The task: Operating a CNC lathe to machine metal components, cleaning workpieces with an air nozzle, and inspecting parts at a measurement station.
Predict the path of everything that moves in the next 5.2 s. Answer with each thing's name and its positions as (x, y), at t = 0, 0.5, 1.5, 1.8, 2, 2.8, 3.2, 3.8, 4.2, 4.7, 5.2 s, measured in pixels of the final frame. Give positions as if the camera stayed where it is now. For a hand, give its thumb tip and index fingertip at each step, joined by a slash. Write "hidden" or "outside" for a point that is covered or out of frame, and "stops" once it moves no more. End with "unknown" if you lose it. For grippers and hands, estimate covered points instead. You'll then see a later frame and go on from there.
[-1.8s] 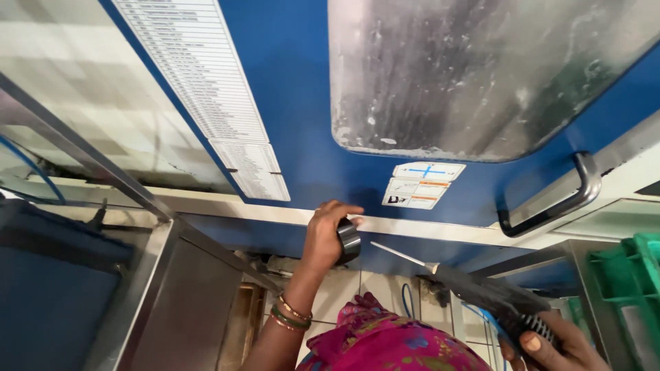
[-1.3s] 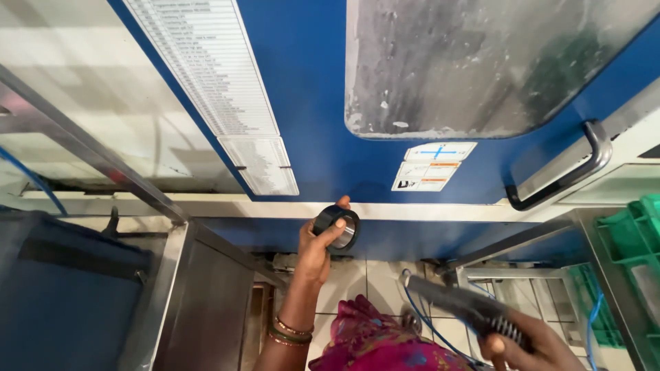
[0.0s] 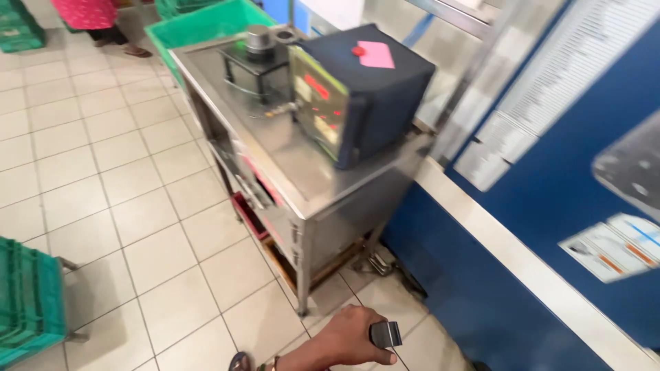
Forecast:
black machined metal ring: (385, 334) (204, 266) (237, 85) (255, 32) (266, 26) (272, 31) (270, 28) (276, 43) (289, 45) (259, 7) (272, 28)
left hand: (389, 365)/(377, 344) (204, 249)/(204, 261) (219, 61)/(224, 73) (259, 57)/(265, 66) (260, 55)/(265, 69) (262, 57)/(260, 70) (265, 60)/(263, 72) (258, 32)/(264, 40) (281, 35)/(284, 46) (256, 7)/outside (269, 56)/(274, 74)
right hand: (538, 335)/(537, 318) (237, 281)/(253, 238) (216, 82)/(250, 58) (237, 36)/(268, 8) (251, 31)/(279, 6) (257, 28)/(284, 18) (256, 30)/(278, 12) (270, 31)/(295, 32) (287, 44)/(296, 50) outside/(279, 4) (257, 33)/(282, 13)

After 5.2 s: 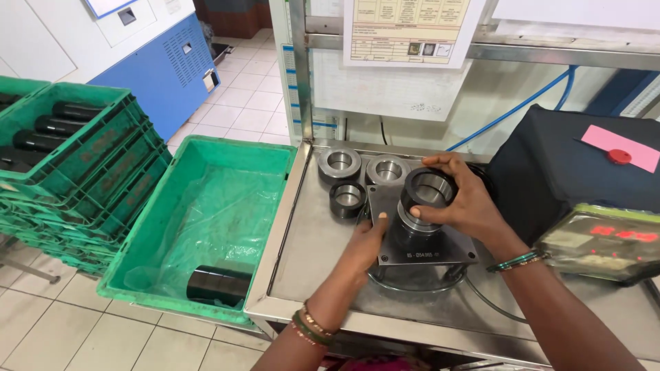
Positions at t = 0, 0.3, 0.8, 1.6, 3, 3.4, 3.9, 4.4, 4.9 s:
black machined metal ring: (429, 192) (429, 197) (422, 205) (424, 203) (200, 278) (190, 283) hidden hidden hidden
left hand: (386, 216)/(392, 228) (380, 217)/(389, 226) (383, 217)/(389, 226) (382, 214)/(390, 224) (211, 272)/(186, 285) (186, 241)/(170, 250) outside outside outside
right hand: (414, 213)/(426, 164) (412, 217)/(426, 172) (402, 214)/(436, 175) (419, 237)/(413, 177) (425, 327)/(423, 312) outside outside outside outside

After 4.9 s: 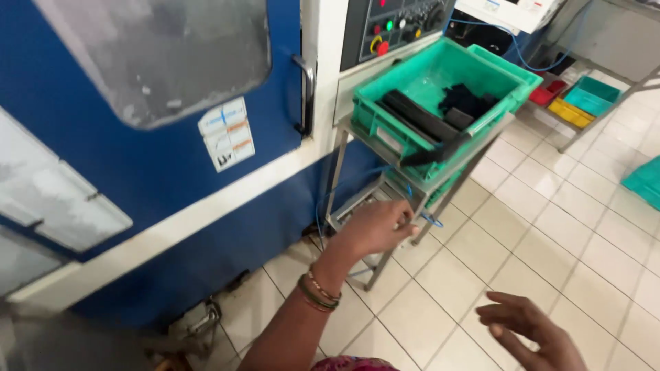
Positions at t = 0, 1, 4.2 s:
black air gun with blue trigger: (438, 153) (372, 100) (79, 141)
left hand: (417, 231)/(406, 218) (373, 117)/(362, 103) (133, 147)/(104, 136)
right hand: (486, 324)/(487, 295) (451, 127)/(459, 126) (230, 82)/(207, 88)

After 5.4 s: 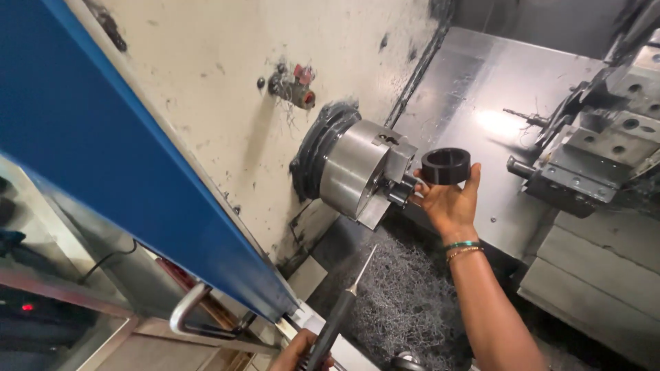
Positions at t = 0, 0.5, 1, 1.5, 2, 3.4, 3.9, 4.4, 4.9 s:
black air gun with blue trigger: (333, 323) (317, 318) (338, 280) (369, 221) (437, 252) (401, 273) (391, 263) (393, 260) (401, 252)
black metal ring blank: (445, 166) (444, 161) (450, 163) (519, 284) (532, 304) (496, 298) (498, 304) stops
black machined metal ring: (401, 192) (402, 194) (413, 194) (472, 317) (489, 335) (466, 330) stops
left hand: (327, 360)/(323, 347) (309, 357)/(306, 344) unknown
right hand: (482, 167)/(430, 163) (477, 159)/(428, 157) (486, 160)/(438, 161) (561, 287)/(509, 266) (583, 314)/(532, 288) (539, 299)/(488, 284) (542, 305)/(492, 289) stops

